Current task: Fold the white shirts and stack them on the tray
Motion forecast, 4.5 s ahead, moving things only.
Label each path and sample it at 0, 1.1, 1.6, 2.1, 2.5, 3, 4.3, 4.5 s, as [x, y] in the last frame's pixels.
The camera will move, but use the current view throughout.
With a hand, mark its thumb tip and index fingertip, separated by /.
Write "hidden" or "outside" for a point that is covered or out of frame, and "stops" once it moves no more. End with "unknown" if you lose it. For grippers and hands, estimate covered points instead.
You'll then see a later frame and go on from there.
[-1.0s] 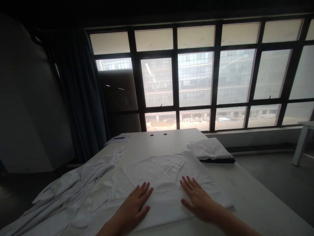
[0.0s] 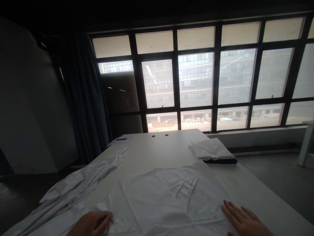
white shirt: [164, 206] [169, 203] [169, 204] [167, 209] [168, 209] [168, 210] [165, 212] [165, 214]
right hand: [230, 232]/[219, 208] [202, 164]/[203, 164] [205, 163]/[205, 162] [224, 188]/[221, 189] [224, 195]/[218, 192] [222, 194]/[219, 194] [227, 195]/[227, 198] [231, 201]/[229, 203]

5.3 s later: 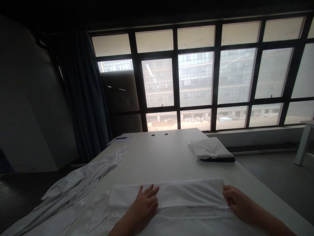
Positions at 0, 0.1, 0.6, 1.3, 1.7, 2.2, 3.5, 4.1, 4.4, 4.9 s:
left hand: [158, 205]/[157, 208] [157, 204]/[157, 207] [156, 209]/[166, 205] [180, 200]/[177, 196] [182, 199]/[179, 181] [134, 196]/[131, 182] [115, 191]/[113, 191] [114, 189]/[110, 196] [109, 189]/[106, 195] [164, 229]/[169, 210]
right hand: [233, 205]/[233, 206] [234, 205]/[234, 207] [227, 200]/[227, 204] [202, 213]/[196, 208] [204, 207]/[200, 208] [189, 201]/[190, 203] [215, 184]/[217, 175] [216, 183]/[219, 176] [217, 183]/[220, 175] [196, 213]/[190, 195]

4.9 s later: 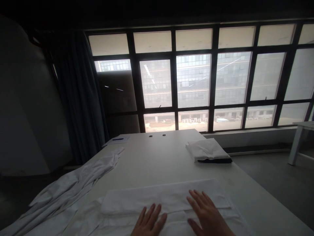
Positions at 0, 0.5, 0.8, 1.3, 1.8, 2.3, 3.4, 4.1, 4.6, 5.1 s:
left hand: [160, 235]/[165, 215] [155, 222]/[158, 210] [155, 221]/[157, 214] [154, 219]/[158, 210] [153, 215]/[159, 203] [152, 212]/[155, 198] [154, 214]/[153, 215] [150, 211]/[152, 209] outside/[172, 220] [147, 215]/[146, 197]
right hand: [193, 217]/[187, 198] [198, 203]/[193, 192] [190, 225]/[181, 206] [190, 230]/[182, 205] [197, 210]/[192, 195] [203, 220]/[200, 219] [205, 210]/[207, 212] [218, 193]/[223, 195] [192, 222]/[185, 198] [205, 202]/[203, 187]

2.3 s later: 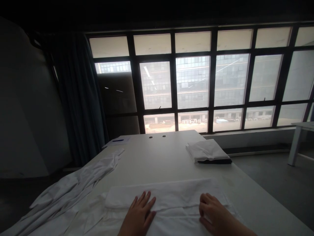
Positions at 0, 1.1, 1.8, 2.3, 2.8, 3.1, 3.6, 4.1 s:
left hand: [153, 212]/[156, 198] [155, 215]/[154, 215] [151, 211]/[152, 209] outside/[173, 220] [148, 215]/[147, 197] [149, 220]/[151, 199] outside/[171, 223] outside/[178, 234]
right hand: [203, 219]/[201, 219] [205, 210]/[207, 212] [218, 193]/[223, 195] [192, 222]/[185, 198] [205, 202]/[203, 187] [214, 203]/[217, 203] outside/[178, 223] outside/[177, 207]

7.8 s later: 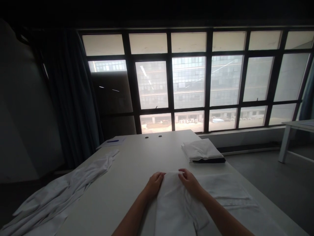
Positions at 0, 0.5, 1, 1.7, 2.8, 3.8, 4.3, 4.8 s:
white shirt: [206, 206] [204, 206] [204, 206] [205, 208] [200, 201] [199, 198] stops
left hand: [163, 174]/[166, 177] [163, 176]/[163, 180] [165, 178]/[164, 179] [164, 177]/[162, 178] [172, 190]/[168, 176] [141, 227]/[147, 225] outside/[146, 230] [151, 219]/[153, 206]
right hand: [179, 174]/[178, 172] [178, 176]/[180, 180] [178, 176]/[180, 179] [180, 177]/[182, 180] [185, 171]/[183, 169] [173, 224]/[168, 221] [178, 228]/[172, 230] [172, 229]/[172, 226]

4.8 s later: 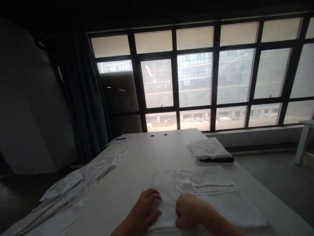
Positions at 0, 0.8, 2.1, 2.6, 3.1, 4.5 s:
left hand: [160, 212]/[161, 200] outside/[166, 194] [168, 221]/[171, 218] outside/[169, 197] [168, 235]/[170, 200] [192, 228]/[187, 192]
right hand: [181, 223]/[180, 220] [162, 224]/[162, 195] [182, 233]/[179, 230] [167, 205]/[166, 187] [169, 200]/[166, 184] [225, 179]/[227, 173]

